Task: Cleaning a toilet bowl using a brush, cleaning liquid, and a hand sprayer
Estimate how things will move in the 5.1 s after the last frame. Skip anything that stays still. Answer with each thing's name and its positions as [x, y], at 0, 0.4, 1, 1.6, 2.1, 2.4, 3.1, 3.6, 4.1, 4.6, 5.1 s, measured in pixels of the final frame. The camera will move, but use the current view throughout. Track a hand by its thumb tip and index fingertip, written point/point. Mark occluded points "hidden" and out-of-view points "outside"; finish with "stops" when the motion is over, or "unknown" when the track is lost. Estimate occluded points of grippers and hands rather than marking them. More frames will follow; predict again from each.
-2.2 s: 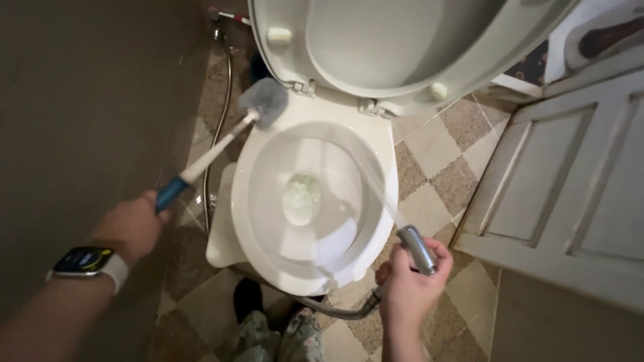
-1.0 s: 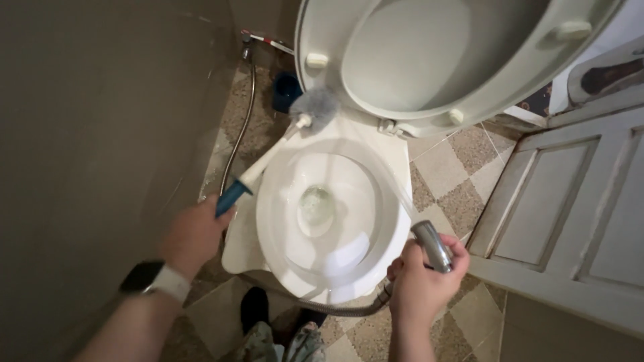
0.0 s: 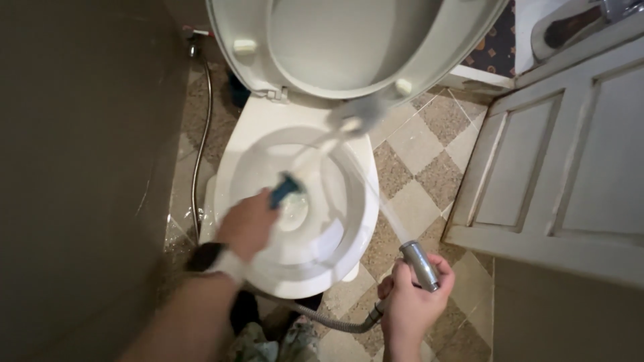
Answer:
toilet brush with blue handle and grey head: [304, 169] [282, 179] [322, 185] [290, 180] [257, 179] [281, 183] [289, 183] [219, 183] [230, 190] [225, 226] [146, 275]
chrome hand sprayer with hose: [419, 266] [413, 270] [410, 271] [401, 272] [397, 270] [403, 258] [425, 219] [371, 215] [361, 220] [346, 191] [307, 285]
left hand: [276, 209]/[274, 209] [263, 220]/[255, 231] [306, 222]/[298, 232] [267, 215]/[255, 231] [236, 213]/[230, 225] [258, 224]/[253, 236] [269, 222]/[263, 234] [211, 227]/[212, 236] [208, 230]/[212, 240] [186, 272]/[185, 277] [130, 343]/[136, 347]
right hand: [396, 267]/[426, 257] [395, 270]/[419, 265] [390, 268]/[415, 263] [386, 270]/[407, 265] [379, 268]/[404, 261] [385, 264]/[407, 248] [406, 223]/[436, 212] [354, 224]/[379, 207] [352, 227]/[374, 211] [347, 197]/[370, 180] [304, 293]/[308, 271]

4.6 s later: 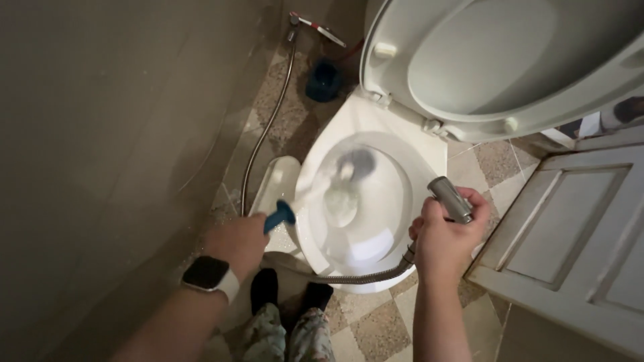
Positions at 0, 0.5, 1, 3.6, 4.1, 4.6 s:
toilet brush with blue handle and grey head: [300, 201] [215, 226] [237, 222] hidden hidden [291, 246]
chrome hand sprayer with hose: [450, 200] [372, 276] [376, 270] hidden outside hidden
left hand: [258, 233]/[254, 237] [191, 283]/[192, 288] [217, 273]/[211, 278] unknown
right hand: [438, 206]/[466, 196] [363, 283]/[370, 264] [367, 283]/[376, 263] unknown

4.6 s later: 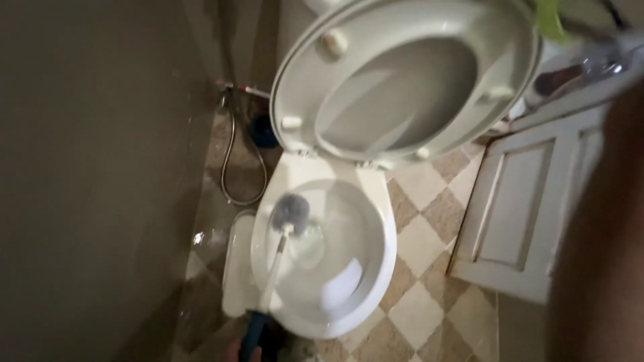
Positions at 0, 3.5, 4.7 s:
toilet brush with blue handle and grey head: [269, 292] [304, 272] [380, 296]
left hand: [237, 321]/[243, 321] [301, 320]/[292, 323] [273, 293]/[272, 290]
right hand: [591, 42]/[622, 31] [539, 50]/[515, 42] [404, 281]/[397, 288]

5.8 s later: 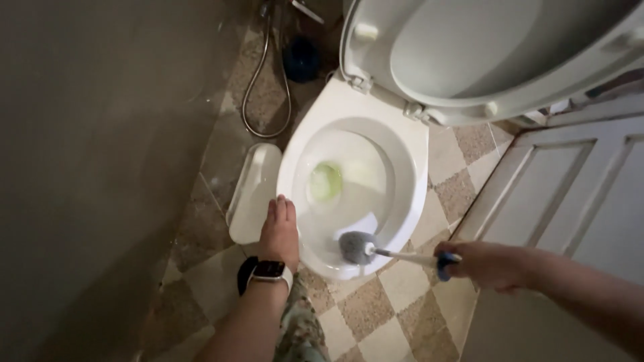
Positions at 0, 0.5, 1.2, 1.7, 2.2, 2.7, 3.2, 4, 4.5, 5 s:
toilet brush with blue handle and grey head: [425, 260] [409, 279] [430, 275] [427, 174] [394, 263] [452, 163] [391, 279] [322, 207] [416, 151] [365, 238]
left hand: [291, 219]/[287, 204] [279, 228]/[290, 207] [281, 223]/[282, 208] [280, 224]/[280, 209] [286, 217]/[281, 206] [284, 221]/[285, 198] [281, 215]/[287, 197] [285, 211]/[287, 199] stops
right hand: [447, 259]/[435, 253] [426, 287]/[424, 293] [438, 279]/[431, 279] [449, 163]/[449, 171] [410, 276]/[403, 266] [499, 181]/[449, 171] [401, 287]/[397, 289] [333, 215]/[330, 220] [451, 171]/[427, 159] [373, 260]/[378, 251]

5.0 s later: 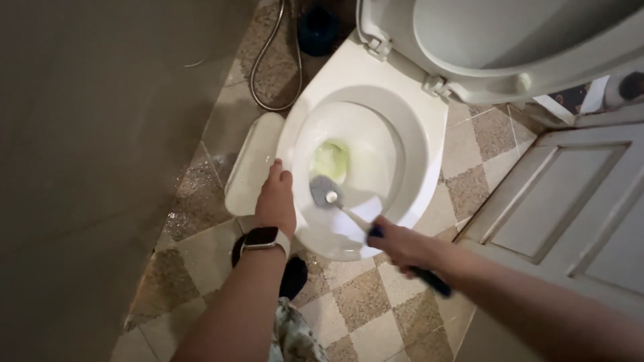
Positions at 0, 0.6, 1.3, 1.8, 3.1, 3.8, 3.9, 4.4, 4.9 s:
toilet brush with blue handle and grey head: [365, 225] [337, 179] [446, 152] [385, 248] [354, 126] [357, 253] [395, 246] [439, 165] [378, 250]
left hand: [284, 190]/[286, 178] [284, 192]/[286, 180] [279, 196]/[288, 181] [285, 187]/[288, 173] [279, 192]/[283, 173] [274, 189]/[282, 157] [273, 189]/[281, 156] [279, 189]/[280, 158] [278, 186]/[286, 154]
right hand: [371, 249]/[378, 241] [340, 185]/[335, 194] [513, 160]/[476, 161] [408, 258]/[405, 264] [373, 102]/[379, 105] [374, 259]/[366, 266] [407, 249]/[405, 255] [487, 190]/[467, 165] [399, 258]/[395, 269]

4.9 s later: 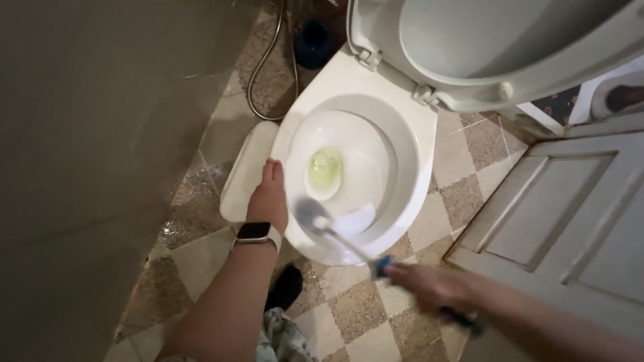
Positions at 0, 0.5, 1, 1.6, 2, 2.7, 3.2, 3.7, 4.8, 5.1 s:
toilet brush with blue handle and grey head: [367, 257] [334, 252] [350, 241] [322, 182] [331, 239] [371, 227] [352, 223] [334, 188] [324, 178] [321, 173]
right hand: [388, 265]/[384, 277] [355, 259]/[341, 279] [363, 256]/[369, 263] [330, 186]/[317, 192] [351, 251]/[347, 276] [397, 231]/[395, 248] [363, 226]/[373, 252] [331, 205]/[336, 201] [313, 191]/[321, 198] [314, 183]/[320, 186]

